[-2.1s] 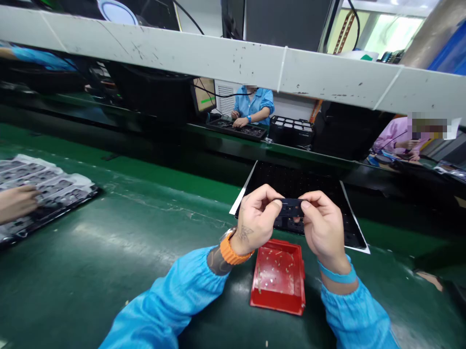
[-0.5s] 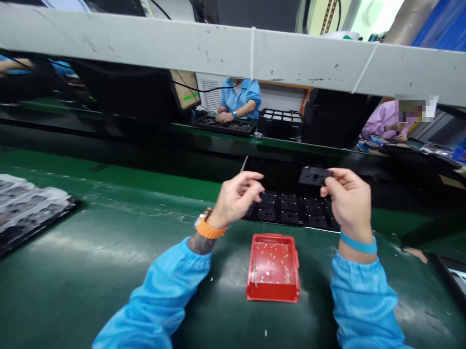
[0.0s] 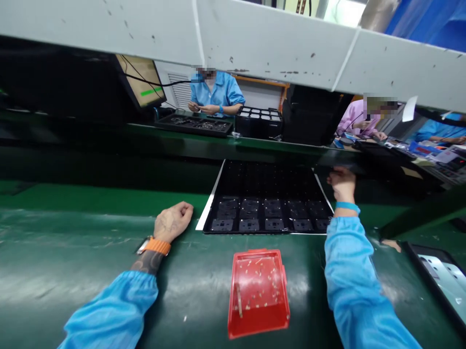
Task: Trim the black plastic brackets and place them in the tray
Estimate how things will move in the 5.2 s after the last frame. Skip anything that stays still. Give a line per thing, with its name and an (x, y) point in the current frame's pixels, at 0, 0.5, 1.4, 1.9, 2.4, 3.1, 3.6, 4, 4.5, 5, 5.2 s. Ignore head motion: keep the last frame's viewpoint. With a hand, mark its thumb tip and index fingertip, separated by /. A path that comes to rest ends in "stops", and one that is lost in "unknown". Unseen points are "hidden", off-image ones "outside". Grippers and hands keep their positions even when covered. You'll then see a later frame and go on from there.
left hand: (190, 207)/(191, 211) (187, 207)/(189, 213) (195, 206)/(190, 205) (197, 205)/(192, 200) (229, 215)/(230, 206) (234, 220)/(232, 209) (220, 216)/(228, 207) (220, 211)/(223, 207) (222, 214)/(221, 205) stops
right hand: (326, 166)/(328, 166) (288, 163)/(292, 161) (314, 167)/(311, 165) (313, 256)/(310, 256) stops

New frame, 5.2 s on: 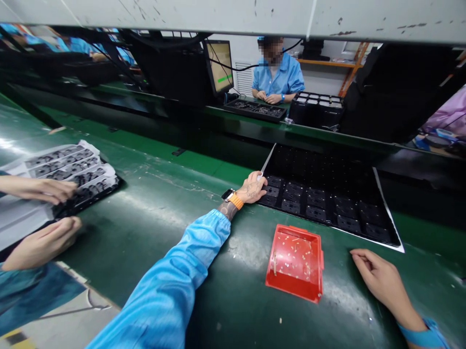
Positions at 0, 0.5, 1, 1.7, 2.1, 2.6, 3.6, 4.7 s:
black plastic bracket: (272, 191) (272, 191) (273, 179) (275, 181) (270, 185) (272, 190) stops
left hand: (266, 191)/(267, 182) (270, 182)/(269, 180) (280, 179)/(273, 178) (280, 185)/(278, 179) (271, 184)/(272, 178) (269, 188)/(273, 182) (264, 189)/(271, 187) (224, 151)/(220, 149)

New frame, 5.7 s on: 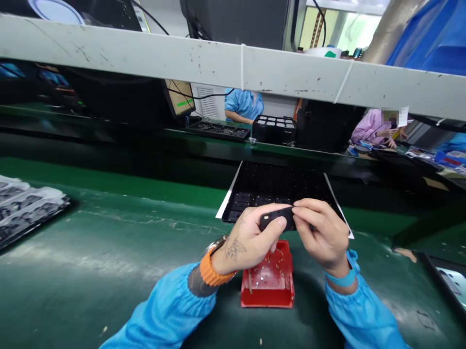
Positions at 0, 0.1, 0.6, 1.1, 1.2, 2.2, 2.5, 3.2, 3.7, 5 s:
black plastic bracket: (278, 220) (277, 222) (279, 228) (278, 230) (278, 230) (265, 210) (263, 206) (262, 223) (272, 224) (281, 219)
left hand: (287, 218)/(296, 212) (287, 220)/(298, 213) (284, 226)/(301, 222) (286, 228)/(300, 225) (286, 227)/(300, 224) (271, 205)/(276, 204) (269, 203)/(274, 202) (267, 224)/(271, 221) (279, 226)/(274, 230) (280, 221)/(290, 219)
right hand: (296, 214)/(289, 214) (297, 217)/(288, 217) (298, 223)/(288, 225) (298, 225)/(291, 227) (297, 224)/(291, 227) (290, 220)/(279, 206) (289, 226)/(274, 216) (287, 242)/(271, 243) (294, 230)/(292, 233) (291, 230)/(273, 218)

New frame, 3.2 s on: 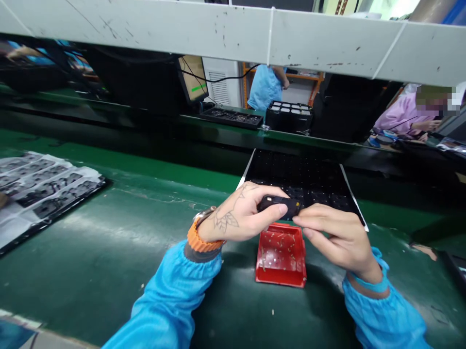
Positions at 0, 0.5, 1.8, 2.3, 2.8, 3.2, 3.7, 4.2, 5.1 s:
black plastic bracket: (281, 207) (290, 208) (299, 204) (298, 205) (297, 208) (297, 209) (303, 211) (309, 212) (318, 220)
left hand: (286, 207)/(290, 205) (298, 211)/(291, 214) (298, 206)/(308, 205) (299, 208)/(310, 205) (298, 210)/(310, 208) (301, 212)/(306, 221) (304, 218)/(299, 229) (305, 220)/(318, 203) (308, 226)/(327, 213)
right hand: (305, 226)/(290, 225) (313, 216)/(311, 218) (309, 215)/(293, 202) (308, 218)/(292, 204) (305, 221)/(293, 210) (308, 219)/(296, 205) (313, 210)/(311, 211) (314, 211)/(311, 215) (318, 221)/(318, 228)

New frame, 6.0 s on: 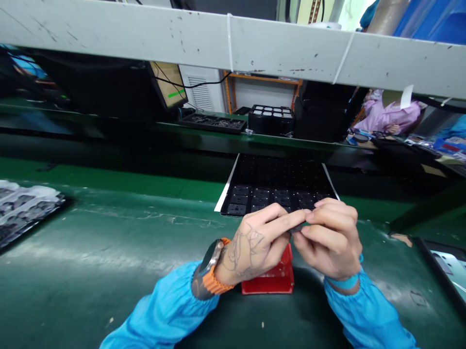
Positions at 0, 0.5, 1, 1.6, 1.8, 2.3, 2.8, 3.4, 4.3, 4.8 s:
black plastic bracket: (299, 227) (295, 228) (300, 215) (292, 231) (295, 238) (298, 237) (296, 238) (296, 239) (291, 219) (290, 218)
left hand: (283, 226)/(314, 216) (278, 221)/(309, 221) (290, 225)/(301, 215) (286, 221)/(286, 227) (292, 224)/(282, 224) (300, 215)/(283, 222) (302, 226)/(282, 224) (293, 227)/(282, 228) (296, 232)/(300, 207) (290, 229)/(299, 209)
right hand: (298, 225)/(300, 238) (301, 234)/(298, 234) (303, 219)/(295, 223) (296, 223)/(293, 229) (293, 222)/(292, 226) (289, 218)/(291, 226) (287, 217)/(292, 228) (287, 218)/(292, 230) (298, 212)/(293, 218) (296, 210)/(292, 218)

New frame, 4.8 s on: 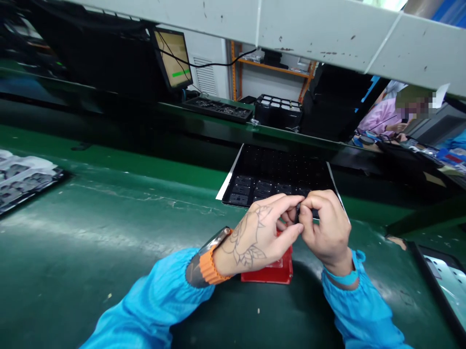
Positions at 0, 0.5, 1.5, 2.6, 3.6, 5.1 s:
black plastic bracket: (298, 212) (298, 211) (296, 206) (295, 212) (274, 201) (277, 206)
left hand: (297, 223)/(307, 205) (298, 221)/(310, 208) (294, 217)/(309, 197) (298, 222)/(309, 198) (274, 198)/(272, 188) (272, 202)/(272, 197)
right hand: (305, 205)/(300, 213) (305, 205)/(303, 212) (301, 208)/(295, 204) (301, 215)/(295, 212) (301, 223)/(303, 232) (284, 207)/(281, 203)

